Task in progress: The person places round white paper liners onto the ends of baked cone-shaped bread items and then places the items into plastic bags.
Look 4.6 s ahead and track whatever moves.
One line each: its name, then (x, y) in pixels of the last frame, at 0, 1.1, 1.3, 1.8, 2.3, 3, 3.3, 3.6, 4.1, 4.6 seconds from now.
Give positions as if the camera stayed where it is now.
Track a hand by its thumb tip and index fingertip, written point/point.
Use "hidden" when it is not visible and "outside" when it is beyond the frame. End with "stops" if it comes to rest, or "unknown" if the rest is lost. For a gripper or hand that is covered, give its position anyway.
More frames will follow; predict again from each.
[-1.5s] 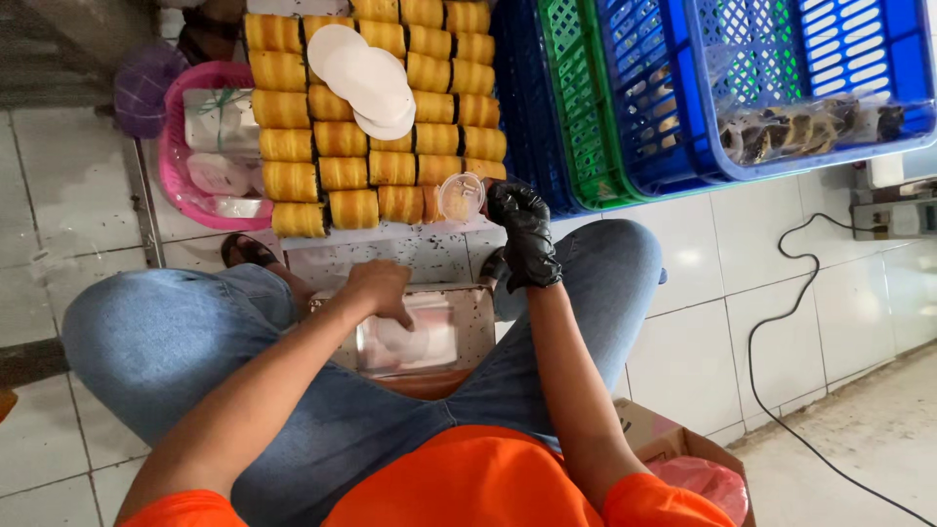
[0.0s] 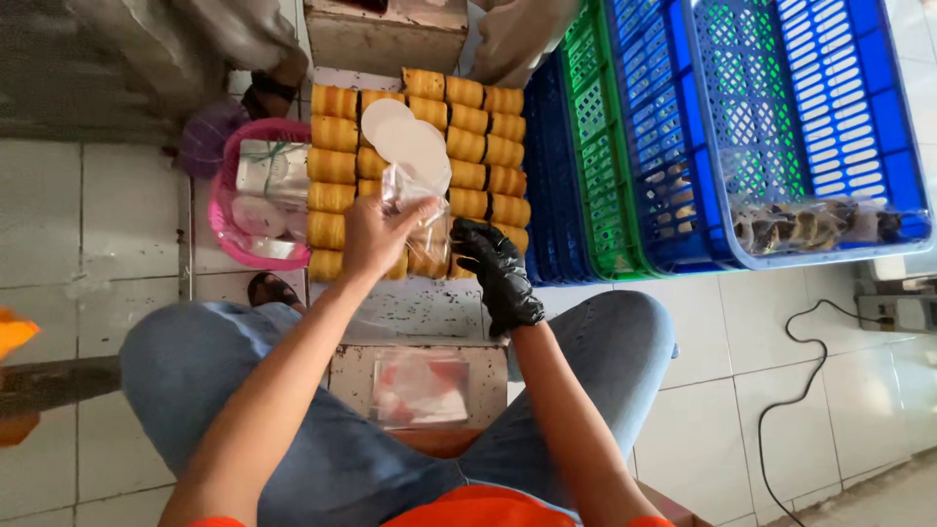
clear plastic bag with round logo: (416, 212) (302, 120) (301, 120) (294, 114) (306, 130) (319, 148) (321, 134) (314, 138) (322, 142) (335, 146)
golden baked bread roll: (466, 262) (466, 262) (466, 262) (466, 262) (466, 262) (466, 267) (482, 224) (475, 185) stops
round white paper liner: hidden (411, 140) (412, 141) (479, 180) (476, 204) stops
left hand: (438, 200)/(421, 219) (323, 108)/(322, 129) (325, 108)/(324, 134) (315, 98)/(315, 149) (329, 116)/(333, 135) (341, 129)/(330, 144) (346, 126)/(335, 135) (332, 127)/(323, 140) (344, 131)/(339, 150) (356, 140)/(353, 157)
right hand: (462, 231)/(468, 224) (422, 148)/(438, 132) (430, 141)/(440, 135) (502, 191)/(505, 190) (459, 283)/(461, 238) (461, 278)/(461, 245) (474, 234)/(488, 205) (466, 194)/(482, 170) (462, 200)/(488, 180) (464, 201)/(483, 158)

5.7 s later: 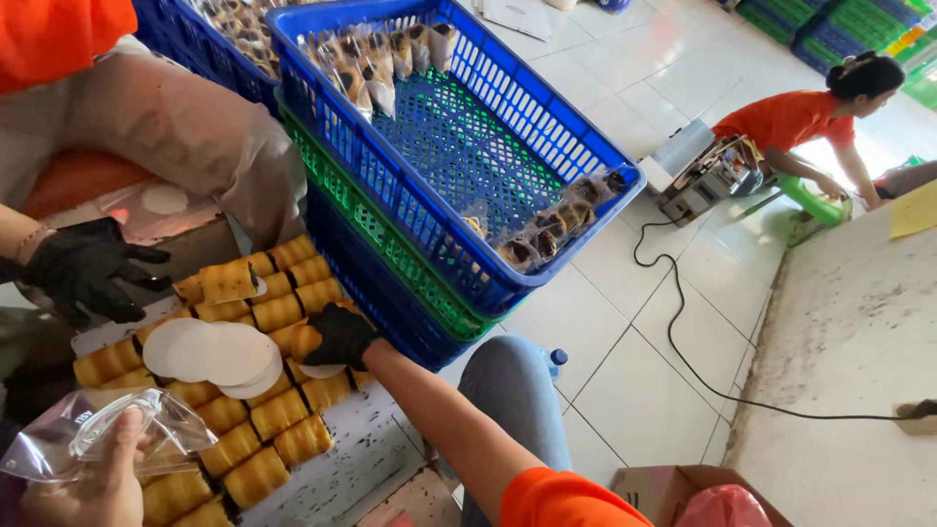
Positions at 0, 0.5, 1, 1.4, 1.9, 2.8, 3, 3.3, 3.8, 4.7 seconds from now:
clear plastic bag with round logo: (111, 433) (113, 431) (126, 426) (131, 426) (153, 414) (261, 422) (259, 424) stops
golden baked bread roll: (305, 341) (305, 342) (294, 348) (297, 346) (299, 341) (299, 407) (289, 421) (282, 422) (298, 412) (301, 421)
left hand: (133, 406)/(98, 401) (133, 408)/(96, 403) (146, 413)/(151, 417) (146, 412)/(117, 393) (169, 392)/(179, 425) (244, 405)/(267, 390) (239, 413)/(256, 392) (236, 415)/(258, 412) (234, 414)/(261, 402) (227, 418)/(248, 384)
right hand: (300, 367)/(307, 334) (299, 368)/(314, 333) (299, 364)/(305, 325) (305, 363)/(315, 319) (299, 356)/(313, 318) (281, 430)/(293, 351) (280, 431)/(280, 364) (278, 419)/(278, 360) (284, 427)/(285, 361) (278, 429)/(267, 369)

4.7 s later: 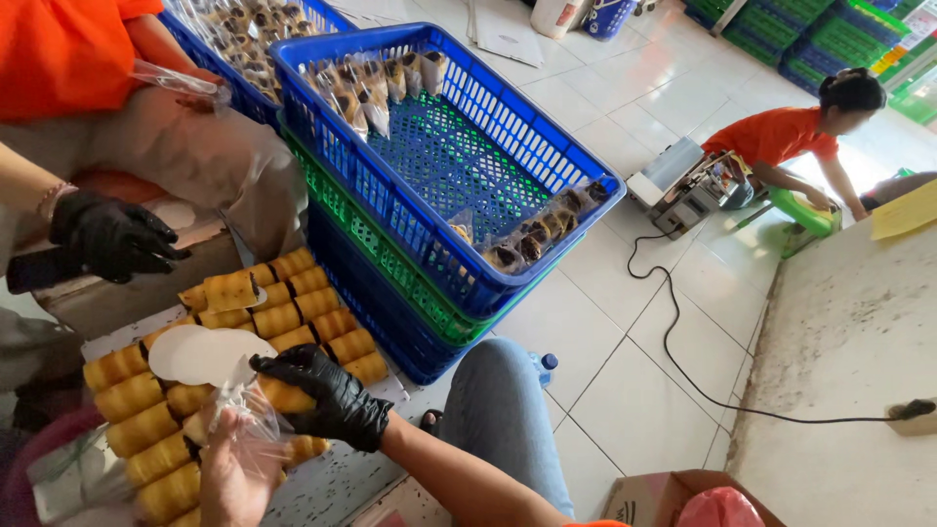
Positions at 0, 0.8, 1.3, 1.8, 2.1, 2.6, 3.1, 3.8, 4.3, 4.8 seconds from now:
clear plastic bag with round logo: (246, 419) (244, 420) (247, 428) (240, 425) (239, 425) (248, 413) (245, 424) (190, 411) (205, 407) (215, 413)
golden baked bread roll: (286, 392) (285, 388) (282, 392) (273, 393) (268, 391) (269, 401) (271, 426) (294, 395) stops
left hand: (223, 411)/(244, 382) (223, 408)/(244, 397) (231, 413)/(255, 394) (238, 408)/(262, 401) (231, 411)/(259, 403) (228, 410)/(250, 391) (229, 412)/(228, 414) (166, 407)/(183, 406) (198, 404)/(214, 402) (201, 402)/(224, 410)
right hand: (270, 419)/(260, 362) (269, 405)/(256, 369) (266, 402)/(255, 364) (265, 420)/(248, 375) (264, 410)/(244, 391) (278, 419)/(249, 382) (273, 438)/(246, 410) (307, 408)/(283, 399) (312, 412)/(278, 416) (317, 403)/(284, 414)

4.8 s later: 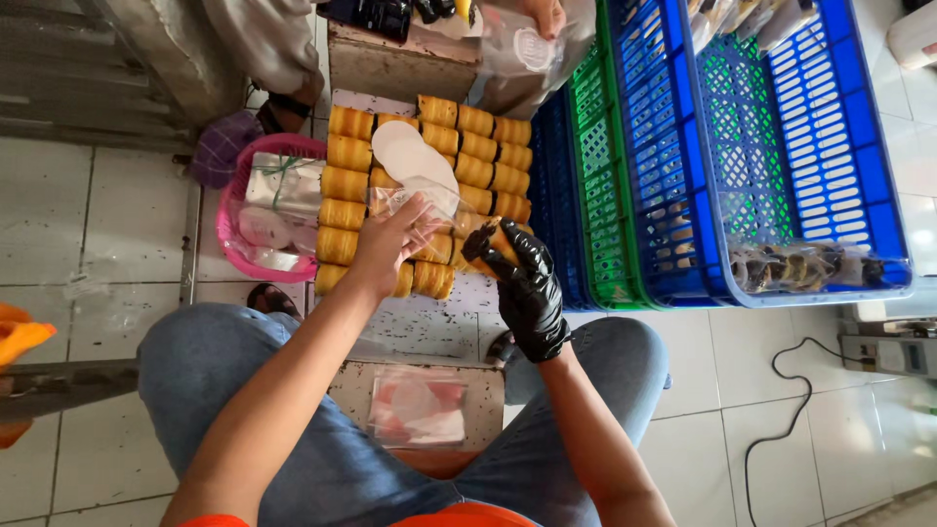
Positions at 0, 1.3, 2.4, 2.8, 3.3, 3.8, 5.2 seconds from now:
golden baked bread roll: (492, 246) (490, 244) (479, 248) (477, 244) (472, 233) (465, 240) (448, 238)
left hand: (421, 197)/(424, 214) (433, 198)/(439, 220) (428, 197)/(442, 209) (426, 199)/(433, 215) (427, 195)/(434, 212) (466, 217)/(455, 195) (448, 224)/(457, 233)
right hand: (508, 266)/(481, 254) (503, 254)/(492, 230) (494, 268)/(477, 232) (486, 251)/(476, 230) (485, 244)/(477, 227) (463, 249)/(480, 220) (455, 264)/(469, 240)

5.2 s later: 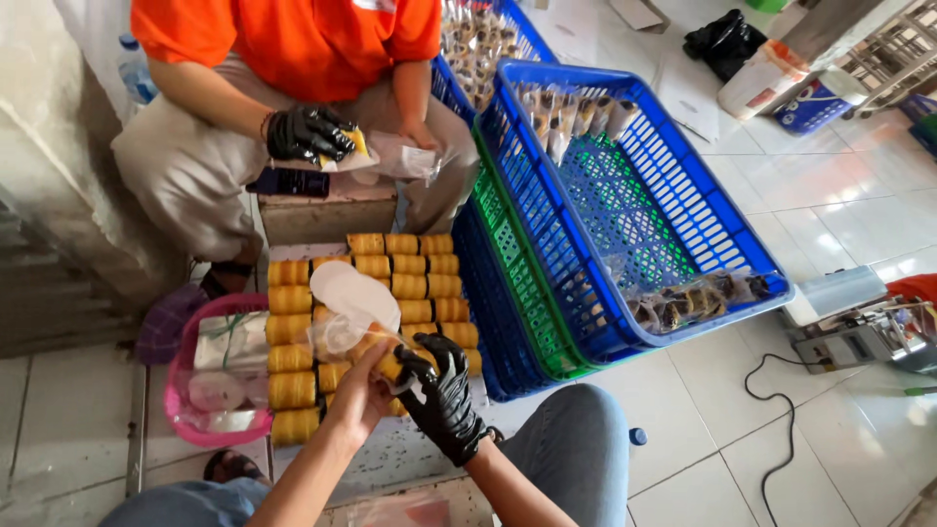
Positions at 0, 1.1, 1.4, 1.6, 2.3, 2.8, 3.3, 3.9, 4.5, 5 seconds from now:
clear plastic bag with round logo: (356, 341) (372, 350) (374, 350) (371, 351) (470, 322) (637, 259) (622, 269) stops
golden baked bread roll: (384, 356) (384, 356) (382, 358) (377, 356) (471, 323) (640, 260) (622, 271) stops
clear plastic bag with round logo: hidden hidden hidden hidden hidden hidden hidden (424, 525) (420, 519) (395, 381)
left hand: (384, 343)/(395, 348) (384, 349)/(392, 343) (379, 349)/(393, 360) (372, 392)/(371, 334) (363, 330)/(390, 331) (376, 339)/(385, 334) (437, 422)/(425, 400) (396, 517)/(400, 484) (391, 501)/(396, 493) (389, 373)/(379, 362)
right hand: (396, 378)/(402, 353) (400, 376)/(400, 349) (391, 371)/(398, 339) (389, 373)/(395, 340) (477, 349)/(491, 309) (632, 254)/(653, 261) (622, 255)/(629, 248) (620, 351)/(623, 337) (578, 384)/(574, 369) (505, 381)/(502, 353)

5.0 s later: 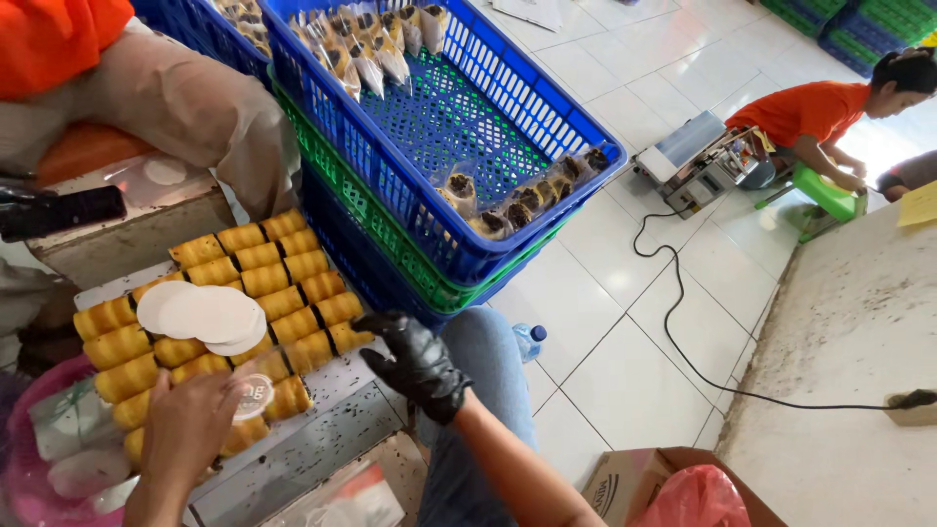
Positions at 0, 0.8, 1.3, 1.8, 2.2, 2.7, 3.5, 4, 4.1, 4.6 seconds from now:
clear plastic bag with round logo: (256, 392) (288, 354) (289, 337) (276, 325) (206, 344) (160, 345) (21, 384) (30, 371) (28, 376) (15, 382)
left hand: (245, 387)/(234, 380) (196, 347)/(192, 335) (194, 390)/(189, 351) (281, 374)/(267, 340) (212, 346)/(209, 350) (157, 352)/(162, 349) outside/(4, 389) outside outside outside/(2, 386)
right hand: (365, 348)/(352, 322) (320, 344)/(323, 343) (320, 339)/(310, 324) (302, 339)/(298, 322) (285, 359)/(290, 321) (275, 349)/(273, 321) (217, 335)/(218, 311) (214, 335)/(191, 313) (196, 343)/(192, 317) (195, 324)/(194, 317)

